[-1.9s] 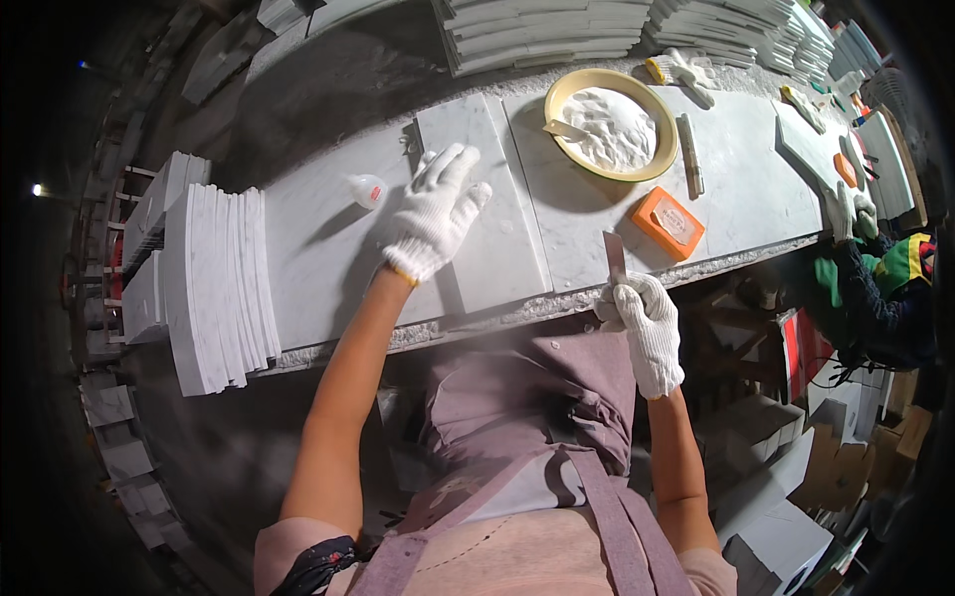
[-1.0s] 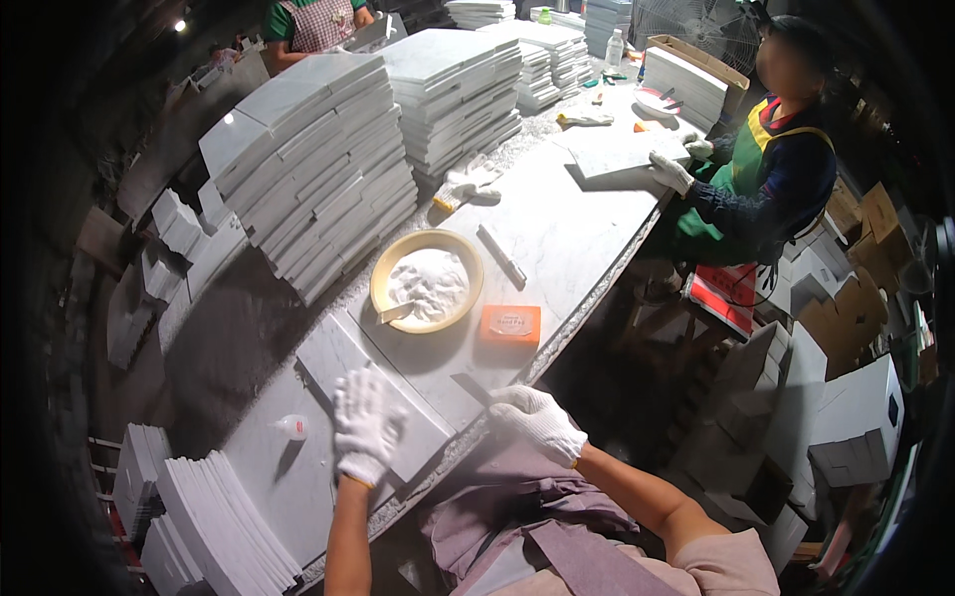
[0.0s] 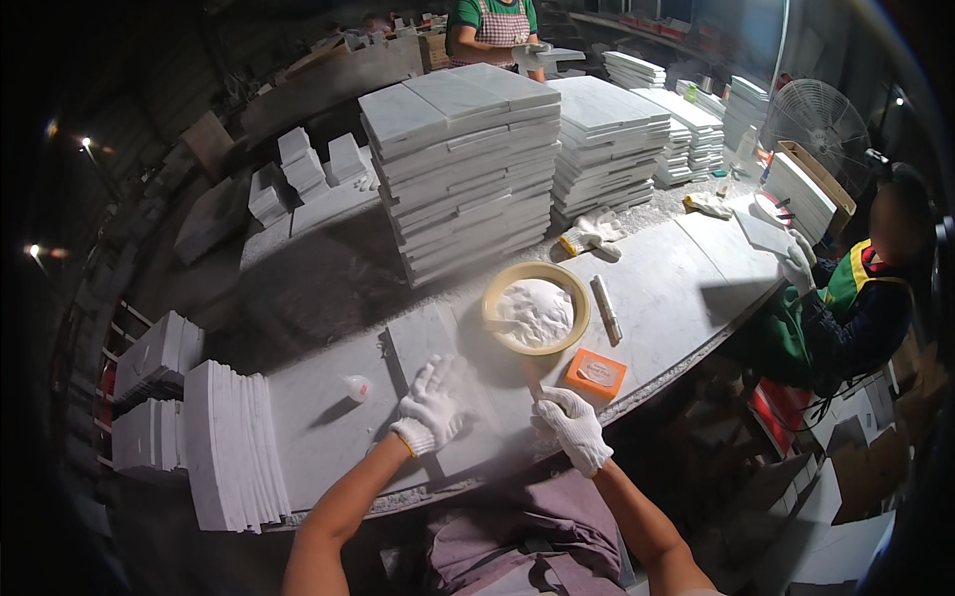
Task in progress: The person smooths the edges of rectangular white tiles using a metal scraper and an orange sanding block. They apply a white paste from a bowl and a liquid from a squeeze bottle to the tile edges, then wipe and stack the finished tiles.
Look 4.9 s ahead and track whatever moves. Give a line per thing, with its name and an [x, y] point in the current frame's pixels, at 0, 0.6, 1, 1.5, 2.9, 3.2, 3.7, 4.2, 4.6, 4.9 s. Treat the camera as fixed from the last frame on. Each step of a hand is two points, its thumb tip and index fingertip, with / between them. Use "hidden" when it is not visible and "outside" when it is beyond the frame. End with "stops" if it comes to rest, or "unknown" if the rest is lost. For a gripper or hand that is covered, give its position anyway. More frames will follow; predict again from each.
dark metal scraper: [534, 383] [574, 413] [613, 492] [520, 379] [458, 398] [459, 401] [453, 401] [452, 404] [467, 425] [589, 454]
left hand: [465, 413]/[461, 370] [531, 506]/[531, 480] [465, 503]/[472, 505] [480, 470]/[471, 450] [469, 454]/[471, 447] [471, 453]/[472, 447] [474, 450]/[471, 448] [473, 452]/[472, 449] [477, 461]/[465, 458] [475, 461]/[469, 444]
right hand: [541, 402]/[537, 397] [579, 438]/[581, 424] [610, 511]/[615, 502] [536, 407]/[531, 384] [488, 408]/[471, 395] [490, 413]/[473, 399] [492, 409]/[469, 397] [496, 405]/[468, 399] [510, 425]/[482, 419] [603, 466]/[593, 452]

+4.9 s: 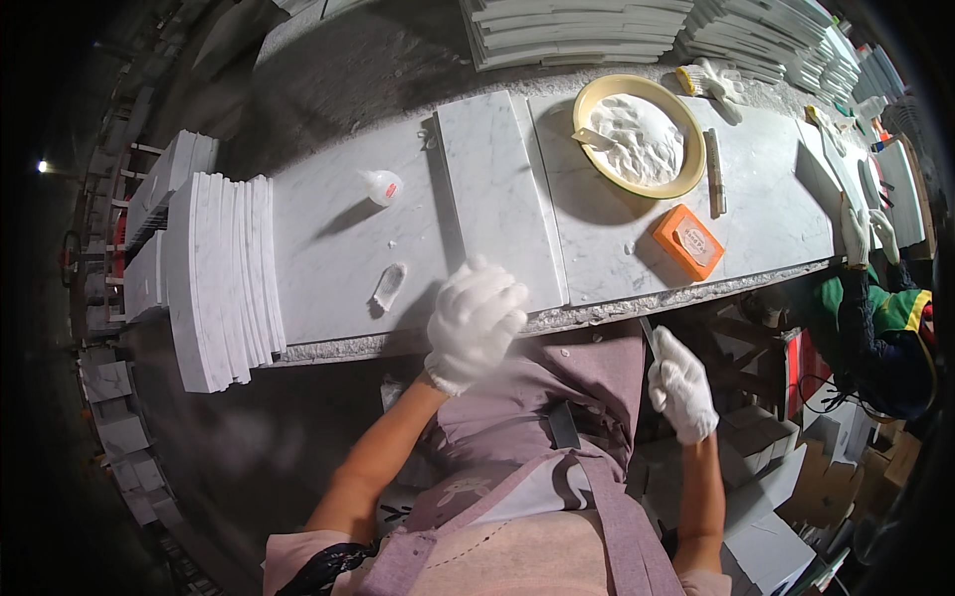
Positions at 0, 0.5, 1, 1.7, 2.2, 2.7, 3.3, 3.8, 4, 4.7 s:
dark metal scraper: [649, 337] [619, 366] [627, 343] [516, 239] [631, 337] [614, 345] [656, 334] [692, 197] [690, 172] [689, 175]
small curled sandpaper piece: [388, 286] [388, 286] [388, 286] [388, 286] [388, 286] [388, 286] [388, 286] [388, 286] [388, 286] [436, 257]
left hand: [523, 312]/[520, 288] [562, 277]/[541, 234] [550, 335]/[538, 297] [523, 360]/[521, 339] [510, 328]/[509, 300] [530, 276]/[518, 234] [519, 312]/[513, 301] [517, 274]/[517, 246] [520, 269]/[517, 244] [444, 294]/[425, 268]
right hand: [664, 362]/[650, 333] [607, 384]/[607, 383] [618, 364]/[604, 359] [561, 256]/[536, 234] [648, 360]/[640, 319] [619, 356]/[601, 346] [650, 356]/[638, 347] [717, 216]/[715, 194] [713, 182]/[705, 171] [687, 359]/[689, 340]

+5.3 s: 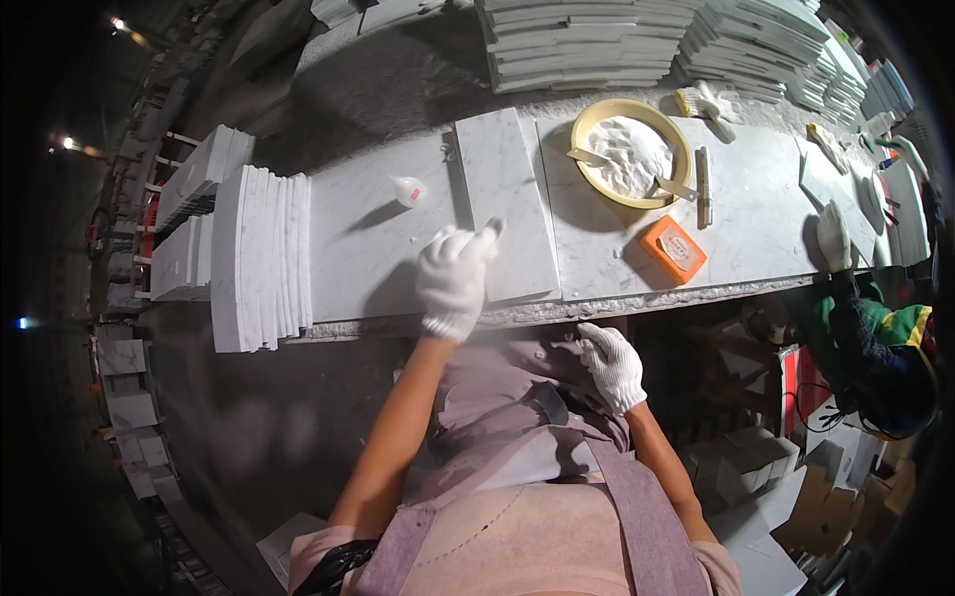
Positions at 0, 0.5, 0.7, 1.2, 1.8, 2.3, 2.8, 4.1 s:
small curled sandpaper piece: [492, 228] [531, 239] [515, 224] [519, 215] [539, 217] [518, 229] [507, 268] [437, 236]
left hand: [487, 247]/[488, 245] [518, 238]/[515, 240] [509, 239]/[504, 243] [519, 240]/[513, 243] [532, 233]/[517, 236] [506, 249]/[512, 240] [496, 270]/[490, 274] [500, 283]/[478, 253]
right hand: [588, 344]/[586, 327] [594, 352]/[590, 334] [604, 354]/[600, 336] [604, 348]/[600, 329] [597, 329]/[594, 309] [597, 334]/[590, 311] [602, 343]/[598, 326] [545, 303]/[557, 270]

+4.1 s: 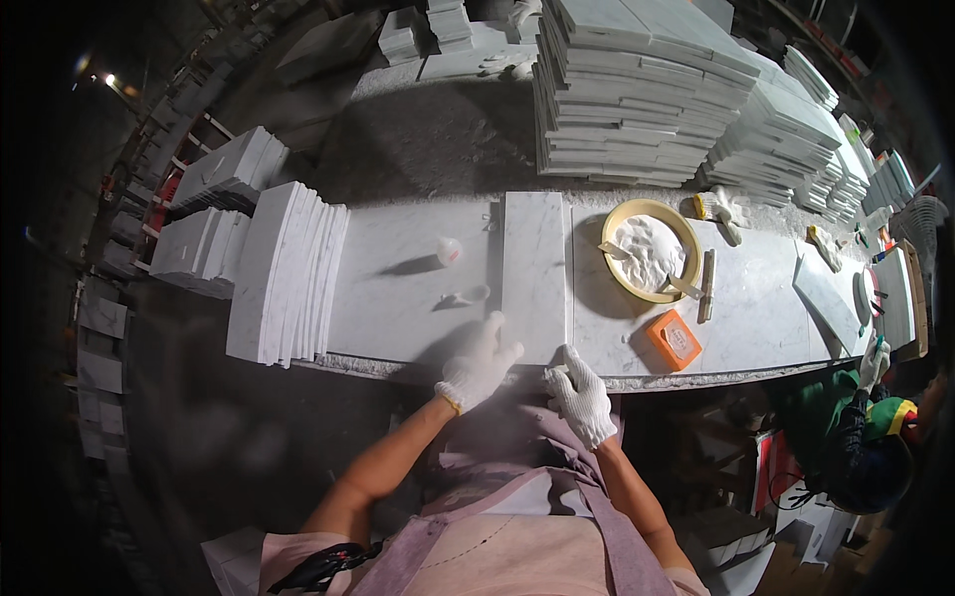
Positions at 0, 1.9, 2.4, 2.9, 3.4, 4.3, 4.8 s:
white marble tile: [534, 277] [239, 281] [247, 276] [261, 265] stops
left hand: [517, 350]/[500, 320] [214, 326]/[225, 319] [213, 315]/[228, 306] [233, 309]/[229, 320] [276, 289]/[247, 260] [282, 256]/[263, 223] [553, 380]/[562, 348]
right hand: [554, 374]/[568, 346] [536, 393]/[532, 377] [525, 402]/[522, 387] [508, 407]/[505, 391] [509, 409]/[505, 391] [534, 405]/[529, 382] [562, 412]/[557, 391]

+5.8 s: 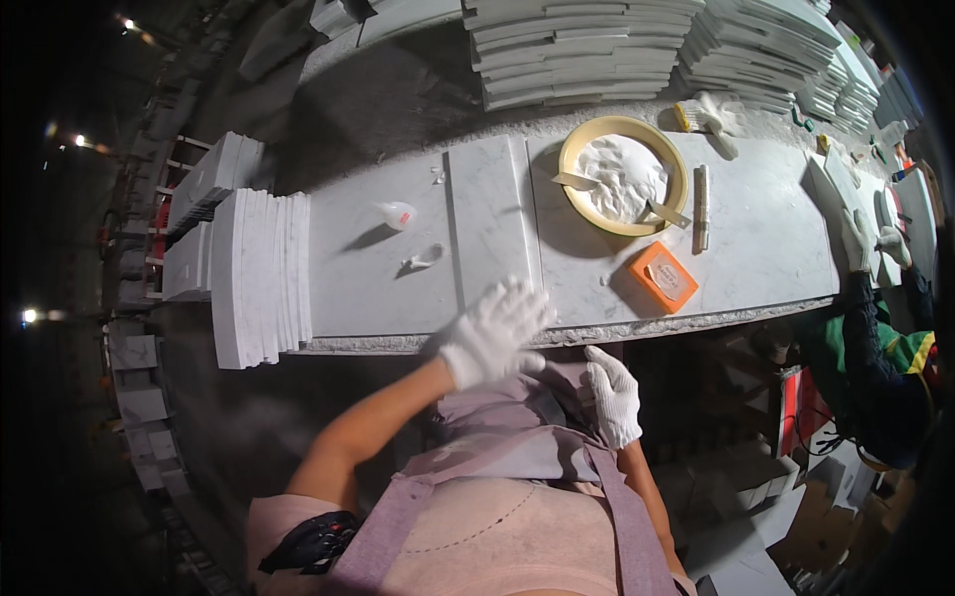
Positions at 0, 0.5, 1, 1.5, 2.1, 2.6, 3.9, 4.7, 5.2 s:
white marble tile: [492, 226] [492, 226] [497, 236] [513, 290] [514, 289] [511, 292] [503, 301] stops
dark metal scraper: [670, 215] [670, 215] [670, 215] [670, 215] [670, 215] [670, 215] [666, 215] [659, 229] [623, 216]
powder-coated flat spatula: [575, 180] [575, 180] [575, 180] [575, 180] [575, 180] [575, 180] [581, 184] [574, 157] [570, 141]
left hand: [546, 356]/[548, 302] [457, 324]/[447, 297] [464, 318]/[464, 300] [469, 370]/[471, 350] [457, 350]/[462, 346] [497, 369]/[492, 383] [567, 205]/[568, 166] [566, 125]/[561, 119] [515, 326]/[518, 301]
right hand: [591, 366]/[589, 352] [550, 325]/[552, 304] [534, 347]/[546, 313] [553, 399]/[553, 375] [551, 365]/[551, 361] [536, 365]/[532, 363] [668, 221]/[671, 209] [682, 247]/[679, 234] [648, 230]/[650, 217]

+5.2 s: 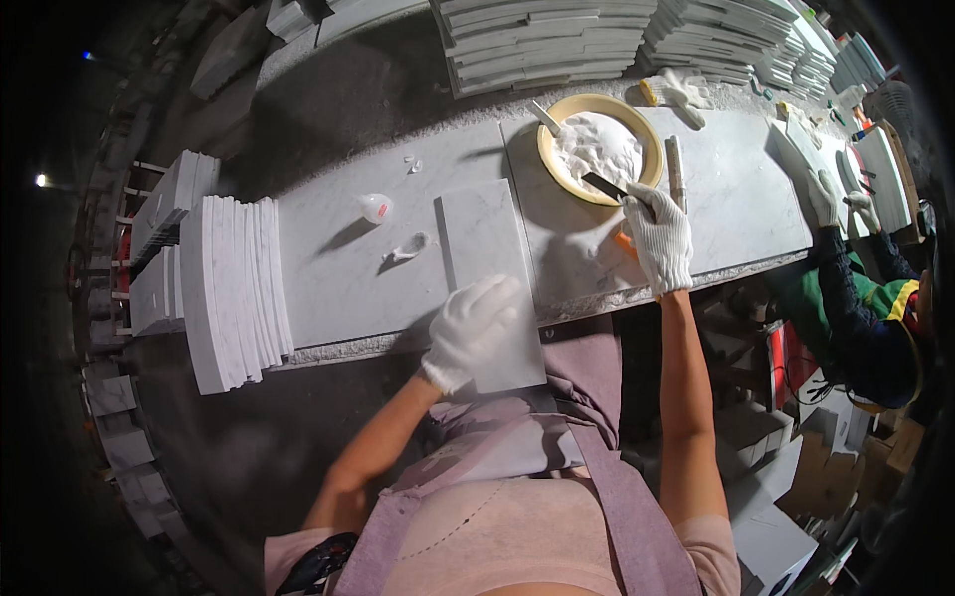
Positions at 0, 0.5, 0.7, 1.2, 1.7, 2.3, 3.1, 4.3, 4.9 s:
dark metal scraper: [606, 188] [587, 173] [589, 173] [589, 172] [539, 228] [499, 234] [584, 284] [492, 244] [481, 230]
small squeeze bottle: [375, 209] [375, 209] [375, 209] [375, 209] [375, 209] [375, 209] [370, 206] [426, 275] [429, 276]
left hand: [509, 308]/[511, 282] [485, 322]/[486, 303] [484, 319]/[484, 301] [473, 316]/[471, 297] [440, 275]/[427, 247] [427, 290]/[408, 267] [384, 204]/[359, 204] [449, 279]/[432, 265] [448, 281]/[432, 269]
right hand: [629, 200]/[630, 188] [608, 181]/[607, 176] [610, 181]/[608, 175] [612, 179]/[612, 173] [567, 238]/[564, 227] [527, 247]/[527, 228] [564, 309]/[552, 306] [509, 264]/[497, 239] [492, 248]/[485, 227]

